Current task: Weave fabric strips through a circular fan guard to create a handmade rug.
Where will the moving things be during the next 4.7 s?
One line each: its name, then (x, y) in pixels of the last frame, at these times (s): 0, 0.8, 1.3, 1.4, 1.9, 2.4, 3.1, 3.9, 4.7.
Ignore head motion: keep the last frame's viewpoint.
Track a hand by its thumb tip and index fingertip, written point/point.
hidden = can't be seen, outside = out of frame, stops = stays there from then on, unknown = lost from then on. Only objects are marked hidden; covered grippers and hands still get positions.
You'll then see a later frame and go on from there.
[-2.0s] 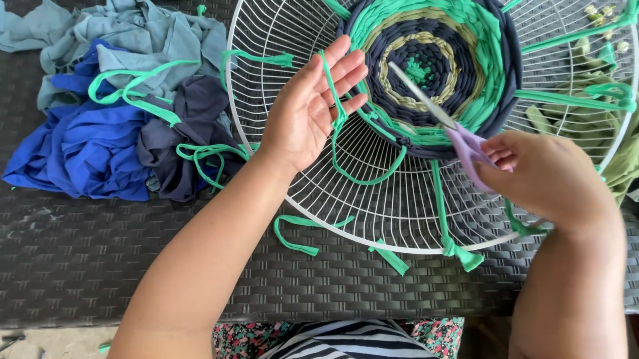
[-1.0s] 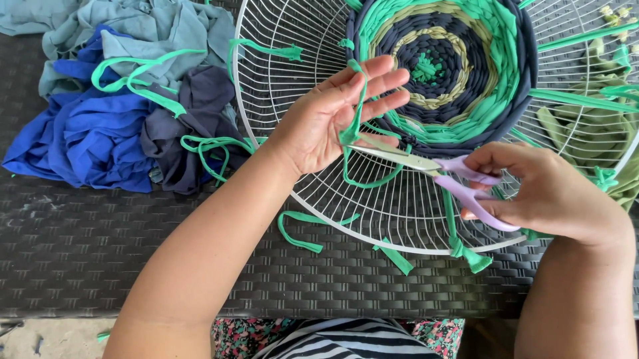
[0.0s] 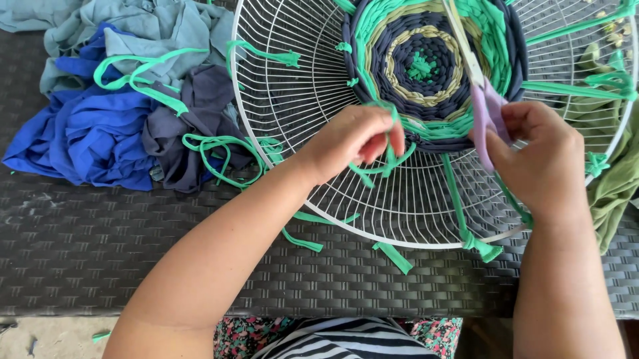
green fabric strip: (389, 160) (407, 158) (404, 159) (404, 162) (408, 159) (415, 160) (400, 183) (407, 159) (410, 141)
knotted green fabric scrap: (384, 110) (250, 193) stops
round woven fabric rug: (420, 67) (434, 73) (428, 67) (426, 68) (427, 70) (428, 69) (419, 68) stops
left hand: (388, 119)/(396, 154) (402, 118)/(403, 122) (395, 151)/(395, 143) (401, 150)/(405, 145) (398, 157)/(399, 145) (404, 162)/(409, 155) (398, 159)/(413, 163) (408, 169)/(394, 159) (399, 155)/(398, 143)
right hand: (487, 133)/(504, 111) (428, 171)/(425, 153) (417, 171)/(419, 165) (417, 176)/(418, 169) (417, 173)/(417, 147) (420, 157)/(424, 154) (399, 235)/(381, 242) (410, 181)/(417, 167) (478, 139)/(462, 156)

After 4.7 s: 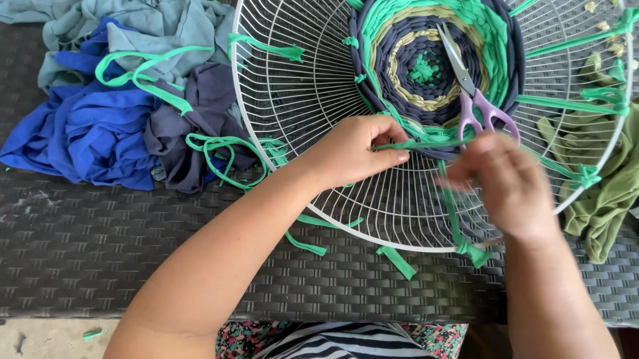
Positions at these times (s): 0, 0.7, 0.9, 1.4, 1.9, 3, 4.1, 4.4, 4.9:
green fabric strip: (412, 146) (412, 158) (411, 158) (411, 146) (413, 160) (403, 181) (414, 174) (411, 174) (389, 189)
left hand: (401, 159)/(401, 147) (400, 163)/(398, 162) (394, 160)/(389, 165) (378, 147)/(384, 153) (397, 162)/(399, 155) (390, 182)/(421, 177) (401, 180)/(401, 175) (398, 178)/(401, 180) (378, 189)/(383, 188)
right hand: (481, 145)/(464, 162) (419, 168)/(419, 150) (437, 159)/(439, 156) (442, 153)/(444, 151) (423, 187)/(425, 184) (416, 200)/(407, 191) (423, 182)/(417, 169) (415, 187)/(419, 167) (420, 228)/(436, 243)

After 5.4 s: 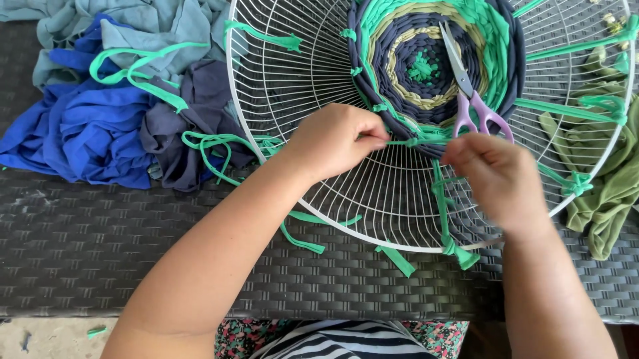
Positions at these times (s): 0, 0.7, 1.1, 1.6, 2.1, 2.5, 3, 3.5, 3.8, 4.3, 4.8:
green fabric strip: (410, 143) (404, 157) (406, 159) (423, 157) (420, 157) (392, 170) (411, 164) (414, 159) (418, 160) (408, 160) (408, 146)
left hand: (381, 143)/(381, 147) (397, 168)/(392, 144) (393, 161)/(394, 157) (392, 172)/(383, 181) (397, 169)/(389, 153) (383, 149)/(396, 141) (404, 146)/(404, 135) (397, 142)/(401, 136) (397, 162)/(397, 155) (393, 163)/(392, 150) (387, 144)/(381, 143)
right hand: (455, 153)/(444, 158) (410, 175)/(410, 170) (418, 178)/(412, 175) (456, 148)/(450, 149) (435, 178)/(427, 177) (403, 191)/(404, 184) (425, 154)/(421, 142) (424, 154)/(423, 142) (423, 139)/(421, 141) (423, 146)/(424, 144) (436, 149)/(427, 170)

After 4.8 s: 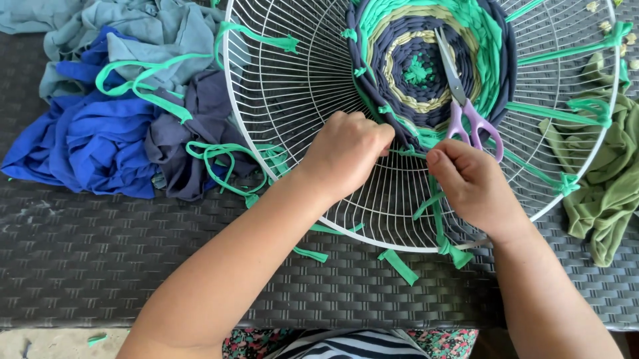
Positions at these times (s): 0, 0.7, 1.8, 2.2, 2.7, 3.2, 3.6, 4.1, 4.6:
green fabric strip: (409, 153) (408, 162) (412, 159) (434, 147) (404, 184) (406, 186) (404, 157) (423, 150) (411, 180)
left hand: (388, 151)/(382, 150) (396, 166)/(385, 169) (390, 163)/(392, 151) (410, 147)/(406, 161) (408, 156)/(410, 161) (408, 160)/(394, 174) (389, 170)/(383, 157) (397, 163)/(402, 147) (408, 164)/(401, 164)
right hand: (437, 156)/(428, 177) (416, 186)/(415, 189) (436, 183)/(429, 192) (475, 149)/(486, 168) (420, 152)/(410, 148) (419, 150)/(413, 140) (421, 170)/(422, 165) (448, 169)/(427, 170) (426, 175)/(421, 185)

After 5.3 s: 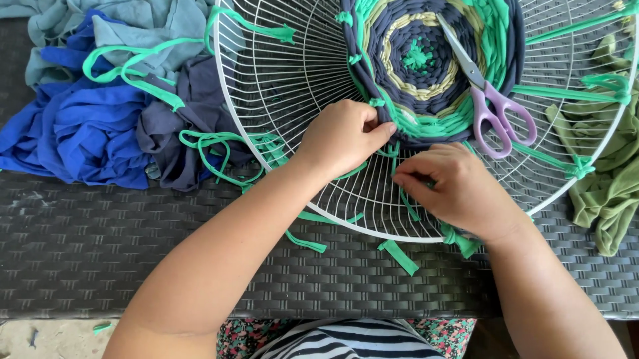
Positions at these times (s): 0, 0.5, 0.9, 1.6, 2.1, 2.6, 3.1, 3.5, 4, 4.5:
green fabric strip: (393, 156) (411, 148) (411, 148) (417, 122) (412, 132) (414, 140) (406, 131) (408, 129) (403, 173) (411, 134)
left hand: (389, 132)/(375, 142) (385, 99)/(371, 98) (377, 122)/(386, 119) (395, 123)/(401, 115) (399, 128)/(402, 123) (407, 132)/(412, 132) (400, 137)/(399, 124) (399, 128)/(395, 127) (401, 131)/(394, 129) (399, 134)/(395, 135)
right hand: (402, 176)/(404, 177) (432, 144)/(429, 136) (425, 140)/(419, 136) (445, 129)/(443, 117) (425, 135)/(421, 123) (421, 148)/(417, 130) (417, 142)/(420, 131) (418, 140)/(420, 134) (414, 138)/(418, 133) (426, 136)/(421, 124)

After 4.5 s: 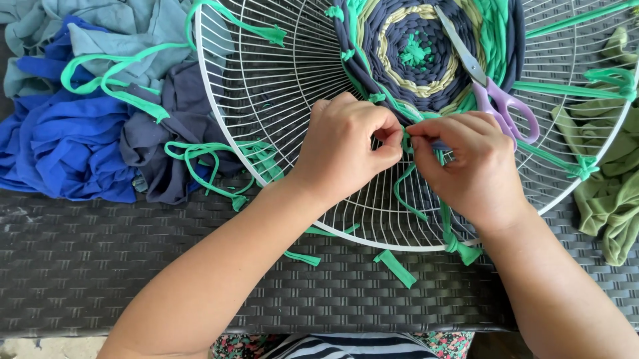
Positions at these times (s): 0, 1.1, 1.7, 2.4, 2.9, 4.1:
green fabric strip: (406, 143) (401, 150) (408, 141) (412, 137) (414, 129) (407, 141)
left hand: (395, 141)/(390, 143) (390, 141)/(384, 145) (394, 138)/(390, 142) (392, 132)/(392, 136) (405, 133)/(401, 133) (398, 147)/(391, 147)
right hand: (423, 143)/(417, 131) (413, 141)/(415, 141) (423, 144)/(423, 135) (432, 140)/(429, 135) (431, 134)/(431, 126) (417, 145)/(421, 139)

